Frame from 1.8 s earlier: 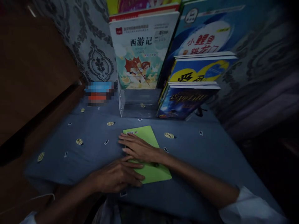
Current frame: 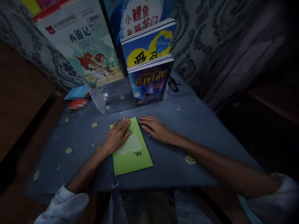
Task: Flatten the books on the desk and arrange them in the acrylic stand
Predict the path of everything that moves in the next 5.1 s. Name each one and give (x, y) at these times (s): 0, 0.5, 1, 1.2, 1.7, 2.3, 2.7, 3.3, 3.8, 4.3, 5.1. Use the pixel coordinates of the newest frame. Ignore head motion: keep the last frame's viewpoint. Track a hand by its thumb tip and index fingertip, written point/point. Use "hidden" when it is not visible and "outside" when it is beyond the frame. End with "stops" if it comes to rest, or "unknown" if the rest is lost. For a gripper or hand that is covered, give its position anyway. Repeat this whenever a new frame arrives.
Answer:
green paperback with a boy playing guitar on the cover: (130, 145) (129, 146) (129, 141) (130, 143) (131, 145) (150, 127) (149, 127) (150, 128) (150, 127) stops
left hand: (130, 131)/(132, 121) (139, 130)/(140, 120) (148, 165)/(152, 144) (149, 172)/(154, 149) (127, 155)/(126, 137) (146, 135)/(147, 121) (149, 123)/(148, 113) (155, 113)/(159, 108) (159, 125)/(165, 122) (164, 148)/(175, 144) (135, 122)/(137, 117)
right hand: (142, 126)/(135, 122) (142, 126)/(135, 122) (142, 127)/(135, 126) (142, 128)/(135, 125) (142, 129)/(135, 125) (158, 119)/(152, 113) (159, 118)/(153, 113) (163, 114)/(155, 106) (163, 114)/(154, 109) (160, 117)/(153, 113) (157, 121)/(152, 114)

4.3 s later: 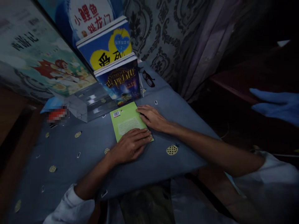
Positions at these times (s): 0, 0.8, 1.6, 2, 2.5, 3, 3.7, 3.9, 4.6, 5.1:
green paperback with a boy playing guitar on the cover: (130, 124) (130, 126) (127, 128) (136, 151) (137, 164) (127, 122) (132, 131) stops
left hand: (145, 145)/(154, 139) (116, 125)/(118, 118) (126, 155)/(126, 143) (132, 188)/(131, 171) (121, 193)/(128, 180) (109, 134)/(114, 132) (116, 132)/(115, 124) (116, 127)/(116, 119) (126, 120)/(127, 113) (135, 116)/(138, 108)
right hand: (140, 115)/(133, 112) (138, 120)/(132, 113) (148, 145)/(138, 133) (162, 183)/(152, 167) (168, 181)/(151, 181) (142, 125)/(143, 129) (142, 127)/(138, 121) (139, 121)/(135, 118) (141, 120)/(134, 116) (142, 120)/(134, 117)

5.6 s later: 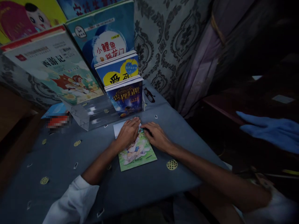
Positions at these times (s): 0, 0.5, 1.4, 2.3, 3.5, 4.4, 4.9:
green paperback with a boy playing guitar on the cover: (134, 144) (133, 143) (132, 141) (131, 137) (132, 137) (130, 136) (129, 136)
left hand: (138, 128)/(142, 122) (141, 137)/(145, 131) (145, 161)/(156, 155) (127, 137)/(130, 131) (114, 130)/(115, 124) stops
right hand: (145, 131)/(139, 129) (148, 127)/(143, 121) (146, 129)/(140, 126) (141, 132)/(135, 129) (133, 123)/(128, 118) (118, 144)/(111, 140) (124, 165)/(112, 159)

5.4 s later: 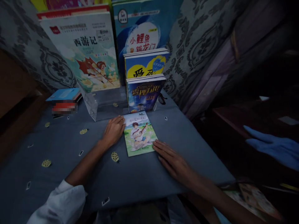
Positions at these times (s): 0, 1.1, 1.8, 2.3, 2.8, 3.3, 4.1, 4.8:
green paperback with a boy playing guitar on the cover: (140, 133) (142, 131) (140, 133) (141, 133) (140, 132) (142, 133) (139, 134) (136, 141)
left hand: (125, 124)/(127, 120) (158, 143)/(164, 140) (136, 133)/(139, 126) (124, 124)/(126, 119) (124, 124)/(126, 119) (124, 124)/(126, 119) (128, 142)/(127, 131) (125, 134)/(122, 133)
right hand: (159, 157)/(151, 145) (166, 157)/(158, 153) (165, 157)/(159, 155) (132, 155)/(125, 149) (133, 134)/(129, 127) (144, 122)/(140, 116) (149, 146)/(144, 135) (151, 155)/(146, 145)

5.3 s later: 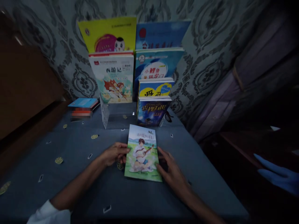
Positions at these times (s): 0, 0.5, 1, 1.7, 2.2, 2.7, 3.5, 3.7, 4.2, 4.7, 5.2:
green paperback with a boy playing guitar on the cover: (143, 152) (146, 147) (142, 163) (141, 164) (141, 164) (145, 159) (124, 154) (124, 155) (125, 155) (125, 156) (122, 140)
left hand: (134, 150)/(132, 152) (127, 146)/(132, 142) (122, 162)/(133, 157) (122, 163)/(134, 158) (122, 162)/(133, 158) (128, 158)/(135, 154) (113, 145)/(113, 136) (112, 146)/(114, 139) (138, 153)/(141, 140) (118, 157)/(115, 142) (108, 133)/(111, 130)
right hand: (157, 161)/(155, 147) (156, 146)/(153, 140) (155, 163)/(145, 159) (145, 145)/(141, 137) (152, 202)/(144, 176) unknown

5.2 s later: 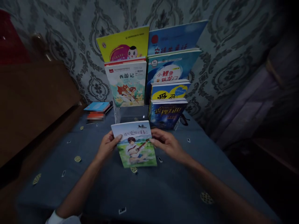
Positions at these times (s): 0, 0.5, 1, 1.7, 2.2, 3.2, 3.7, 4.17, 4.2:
green paperback with a boy playing guitar on the cover: (135, 144) (140, 162) (138, 139) (129, 95) (129, 104) (129, 105) (129, 108) stops
left hand: (122, 137)/(124, 133) (130, 172)/(136, 167) (122, 140)/(125, 137) (114, 97)/(116, 93) (113, 98)/(113, 99) (113, 97)/(113, 104) (113, 102)/(113, 106) (113, 106)/(114, 109) (113, 107)/(114, 110)
right hand: (149, 140)/(144, 136) (158, 168)/(141, 160) (149, 141)/(143, 138) (139, 95)/(135, 92) (139, 98)/(136, 96) (138, 103)/(139, 90) (138, 110)/(139, 94) (138, 113)/(139, 98) (138, 113)/(139, 98)

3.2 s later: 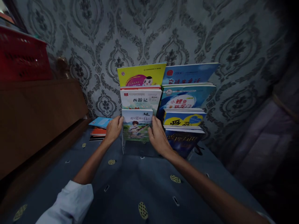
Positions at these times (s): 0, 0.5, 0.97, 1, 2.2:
green paperback with a boy playing guitar on the cover: (137, 126) (137, 129) (138, 131) (138, 131) (141, 134)
left hand: (122, 118)/(122, 124) (122, 123)/(122, 127) (122, 127)/(122, 130) (122, 128)/(122, 130) (108, 129)/(105, 128)
right hand: (149, 127)/(150, 114) (150, 135)/(152, 118) (149, 139)/(152, 123) (149, 139)/(152, 123) (147, 174)/(143, 164)

